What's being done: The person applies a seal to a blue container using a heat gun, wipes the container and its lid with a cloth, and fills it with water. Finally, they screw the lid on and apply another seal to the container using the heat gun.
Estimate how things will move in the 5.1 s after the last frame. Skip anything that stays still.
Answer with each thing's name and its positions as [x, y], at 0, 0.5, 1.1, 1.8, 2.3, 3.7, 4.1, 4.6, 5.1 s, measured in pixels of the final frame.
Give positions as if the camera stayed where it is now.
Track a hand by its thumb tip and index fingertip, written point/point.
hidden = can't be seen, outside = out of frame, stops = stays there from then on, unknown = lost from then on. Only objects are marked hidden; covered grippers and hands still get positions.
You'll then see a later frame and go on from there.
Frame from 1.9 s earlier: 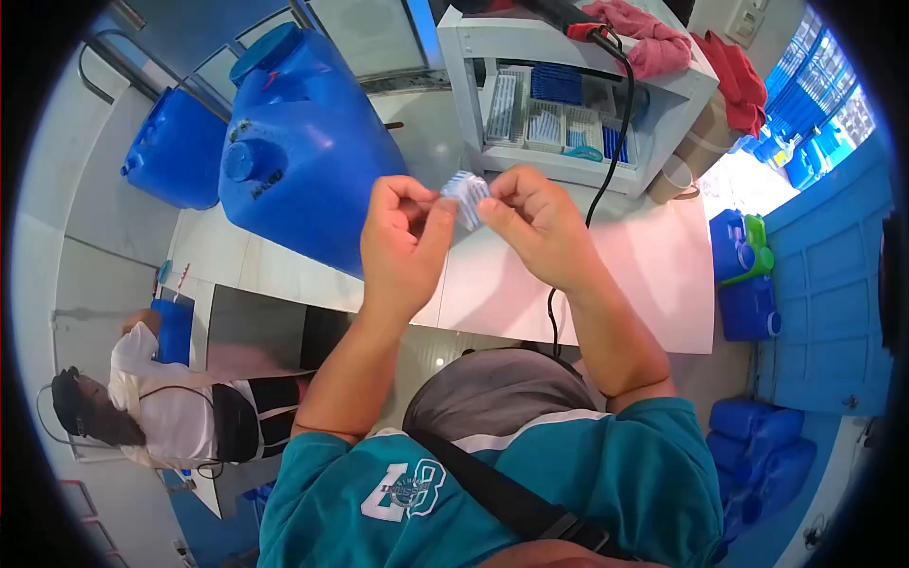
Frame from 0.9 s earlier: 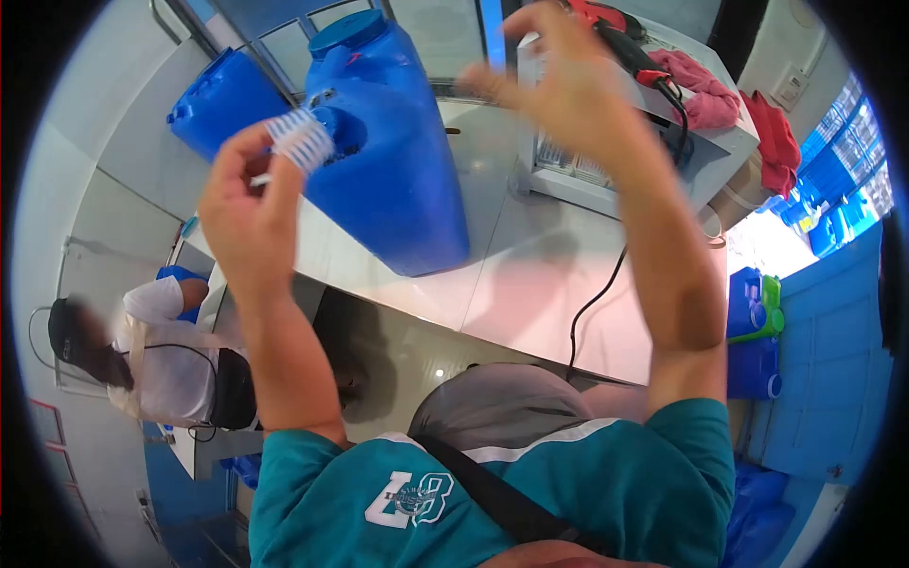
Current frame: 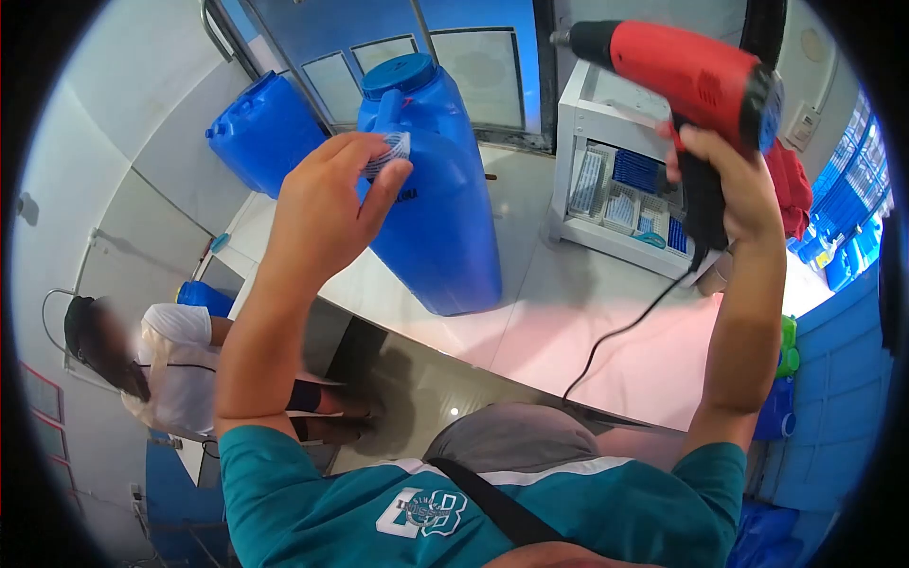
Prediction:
red and black heat gun: [682, 82] [703, 189] [635, 239] [625, 227] [622, 192] [686, 136] stops
white and blue printed plastic seal: [389, 149] [383, 167] [379, 167] [383, 169] [383, 169] hidden hidden hidden hidden
white and blue printed plastic seal: hidden hidden hidden hidden hidden hidden [553, 248] [588, 292] [584, 316]
left hand: [396, 168]/[382, 152] [376, 189]/[368, 155] [353, 182]/[413, 127] [397, 191]/[399, 99] [391, 189]/[384, 108] [341, 90]/[358, 63] [514, 285]/[521, 254] [577, 290]/[581, 280] [580, 312]/[581, 275]
right hand: [686, 131]/[671, 114] [707, 276]/[689, 211] [667, 295]/[638, 276] [640, 311]/[614, 252] [651, 276]/[623, 219] [623, 214]/[633, 210] [547, 276]/[565, 239] [611, 294]/[617, 285] [595, 320]/[590, 323]

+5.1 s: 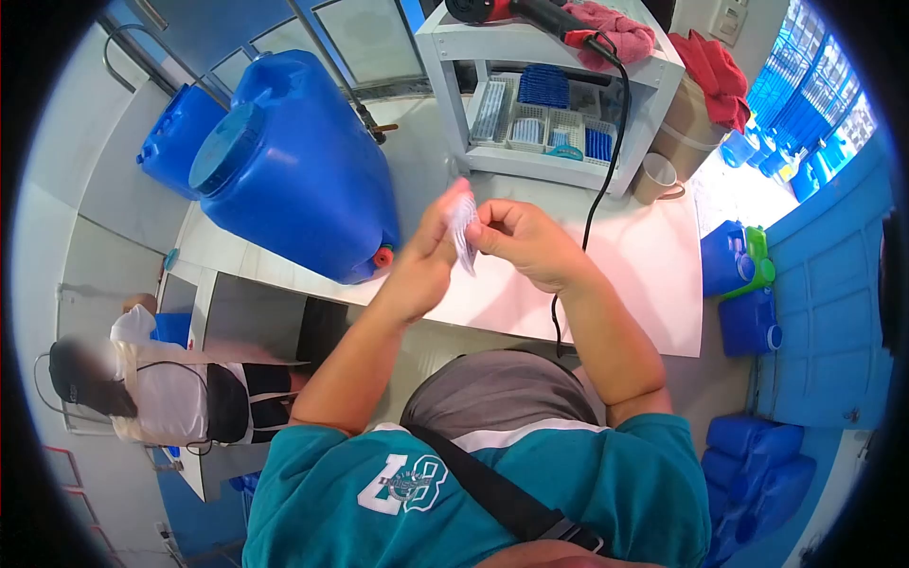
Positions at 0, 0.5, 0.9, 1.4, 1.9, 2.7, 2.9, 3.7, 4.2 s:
red and black heat gun: [518, 10] [518, 10] [518, 10] [518, 10] [559, 21] [620, 46] [583, 116] [472, 245] [500, 245]
white and blue printed plastic seal: [463, 230] [441, 231] [438, 228] [399, 252] [370, 280] [383, 261] stops
left hand: [460, 227]/[457, 190] [427, 224]/[429, 217] [419, 237]/[407, 234] [381, 257]/[377, 251] [364, 284]/[366, 285] [396, 264]/[372, 263] [398, 261]/[371, 257] [398, 264]/[375, 257] [394, 276]/[373, 266]
right hand: [469, 229]/[472, 236] [450, 237]/[458, 239] [458, 215]/[461, 217] [410, 246]/[401, 250] [475, 16]/outside outside [584, 192]/[567, 145] [490, 283]/[490, 273] [515, 287]/[510, 275]

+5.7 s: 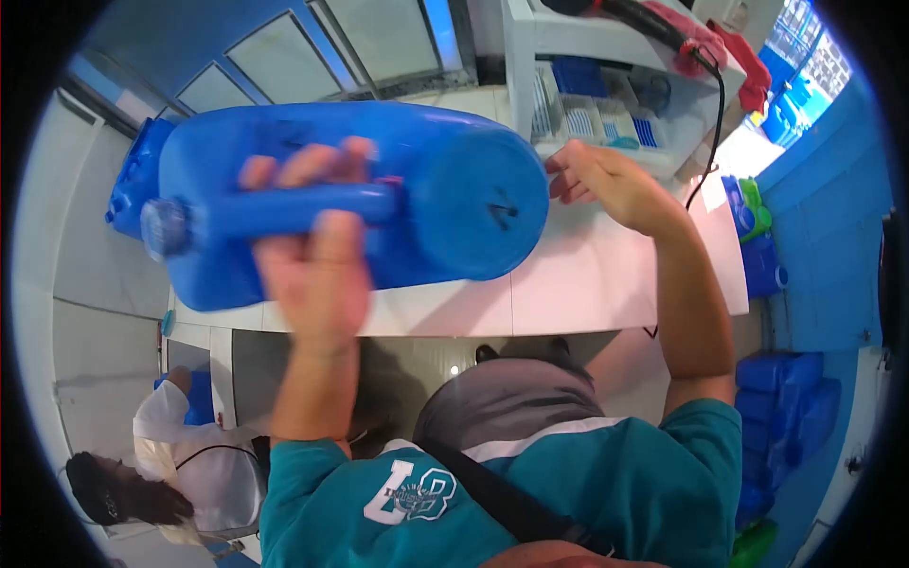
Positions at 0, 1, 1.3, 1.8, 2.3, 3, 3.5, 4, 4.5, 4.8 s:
large blue water container with spigot: [334, 192] [339, 214] [302, 186] [300, 139] [347, 169] [328, 152] [370, 141] [353, 144] stops
round blue lid: [480, 202] [540, 179] [545, 196] [592, 201] [477, 152] [481, 165] [542, 217] [511, 242] [506, 272] [498, 271]
white and blue printed plastic seal: [166, 229] [475, 252] [460, 220] [165, 68] hidden hidden hidden hidden hidden hidden
left hand: [334, 217]/[268, 152] [532, 223]/[540, 208] [469, 210]/[471, 195] [234, 59]/[250, 70] [159, 217]/[174, 162] [372, 237]/[305, 214] [369, 234]/[310, 222] [484, 247]/[490, 237] [495, 278]/[473, 253] [492, 277]/[475, 252]
right hand: [561, 148]/[553, 173] [586, 188]/[562, 156] [526, 229]/[554, 166] [612, 199]/[589, 183] [468, 150]/[477, 139] [490, 189]/[483, 147] [533, 245]/[524, 208] [533, 284]/[513, 235] [691, 26]/[689, 22] [703, 30]/[707, 29]

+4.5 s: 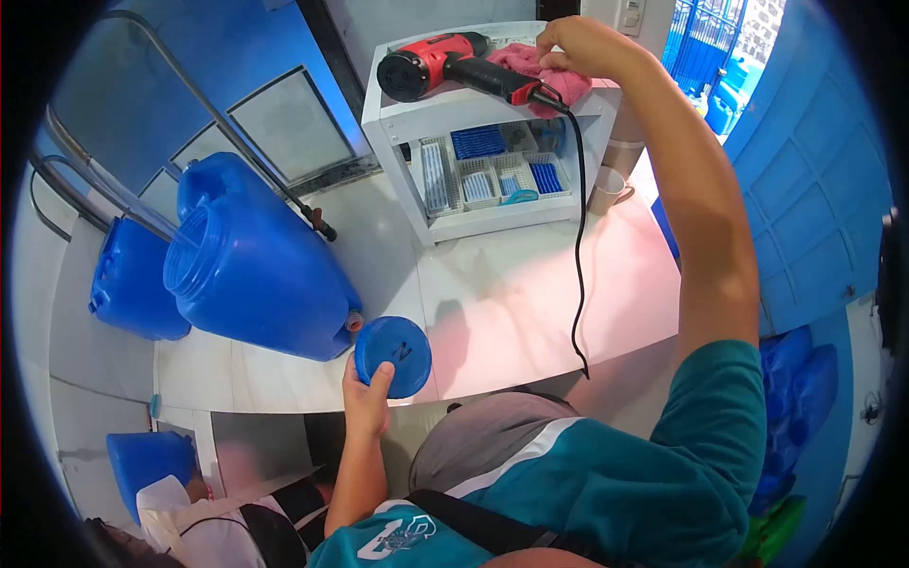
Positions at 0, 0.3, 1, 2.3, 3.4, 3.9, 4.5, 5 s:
round blue lid: [393, 356] [387, 356] [366, 290] [435, 288] hidden [447, 271] [503, 301] [553, 329]
pink cloth: [547, 78] [550, 72] [555, 303] [566, 308] [490, 270] [525, 279] [539, 352] [572, 330]
left hand: [386, 362]/[372, 341] [382, 362]/[372, 340] [374, 319]/[377, 247] [401, 277]/[389, 230] [356, 281]/[439, 217] [354, 291]/[441, 225] [413, 445]/[497, 239] [510, 427]/[519, 257]
right hand: [550, 60]/[550, 55] [563, 60]/[570, 56] outside/[533, 4] [572, 294]/[559, 207] [464, 379]/[438, 290] [486, 319]/[493, 227] [532, 290]/[483, 241] [518, 276]/[472, 221]

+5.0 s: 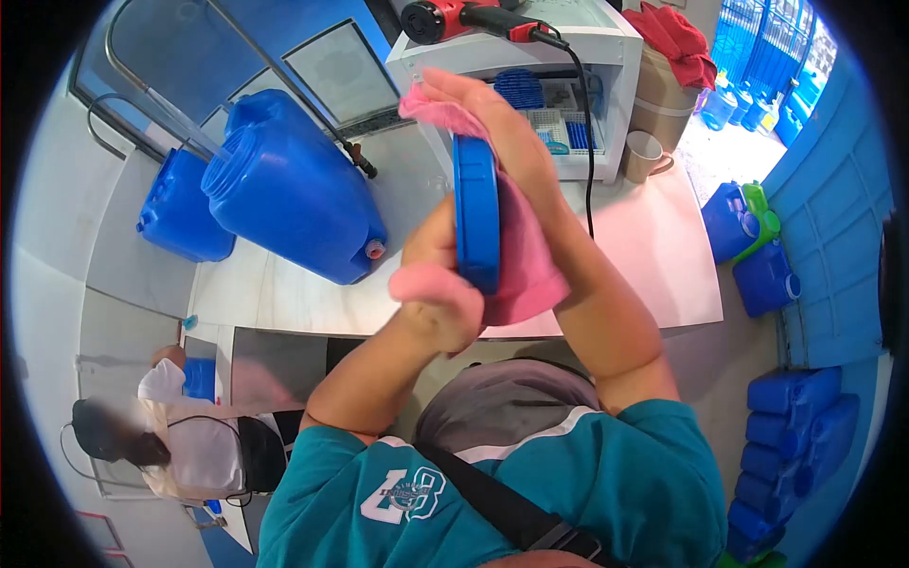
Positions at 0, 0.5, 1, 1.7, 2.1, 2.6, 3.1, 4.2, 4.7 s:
round blue lid: [477, 213] [396, 151] hidden hidden [479, 232] [357, 157] hidden [409, 248] [424, 222]
pink cloth: [511, 227] [445, 200] [489, 185] [430, 251] [489, 208] [414, 212] [434, 182] [437, 233] [443, 113]
left hand: [374, 270]/[476, 158] [287, 164]/[358, 118] [352, 231]/[378, 165] [325, 225]/[435, 138] [389, 270]/[499, 189] [255, 203]/[337, 120] [322, 260]/[442, 168] [294, 235]/[410, 140] [289, 232]/[409, 159]
right hand: [439, 153]/[407, 107] [401, 289]/[378, 218] [392, 280]/[367, 176] [427, 212]/[388, 158] [449, 150]/[419, 108] [415, 270]/[428, 165] [418, 245]/[392, 156] [387, 167]/[362, 135] [429, 190]/[414, 113]

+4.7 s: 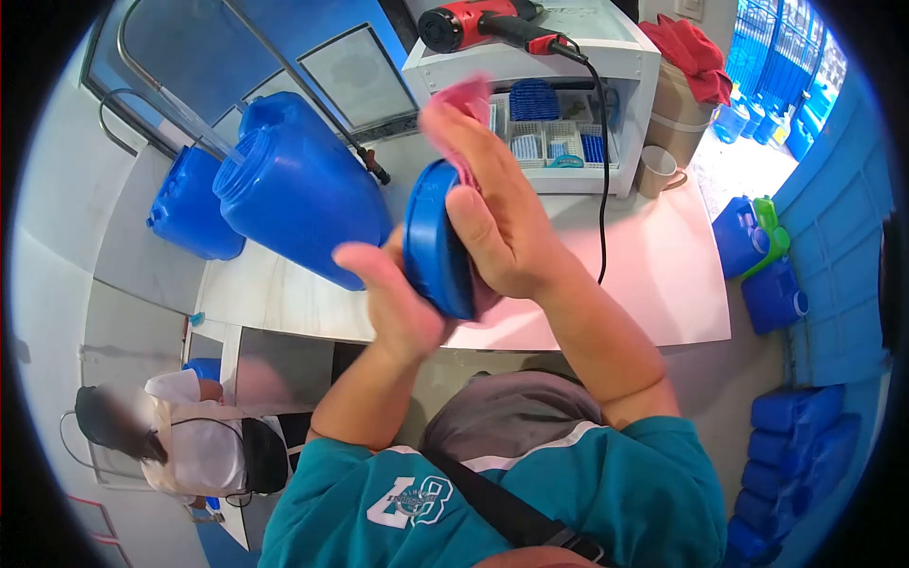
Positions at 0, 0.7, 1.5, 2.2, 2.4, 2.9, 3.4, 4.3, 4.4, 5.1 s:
round blue lid: [440, 239] hidden hidden [374, 152] [370, 260] [315, 174] [379, 192] hidden hidden hidden
pink cloth: [463, 128] [408, 201] [428, 227] [371, 212] [389, 217] [346, 203] [474, 208] [549, 282] [565, 214] [413, 190]
left hand: [302, 244]/[426, 173] [282, 246]/[405, 140] [354, 274]/[442, 173] [272, 218]/[383, 150] [285, 247]/[420, 208] [277, 179]/[351, 141] [354, 167]/[413, 142] [473, 159]/[540, 153] [448, 145]/[533, 151] [386, 202]/[450, 181]
right hand: [447, 208]/[433, 126] [419, 264]/[374, 206] [440, 255]/[395, 190] [364, 275]/[342, 202] [378, 177]/[372, 134] [341, 270]/[336, 199] [384, 290]/[388, 197] [476, 210]/[511, 125] [430, 243]/[456, 151] [362, 292]/[357, 211]

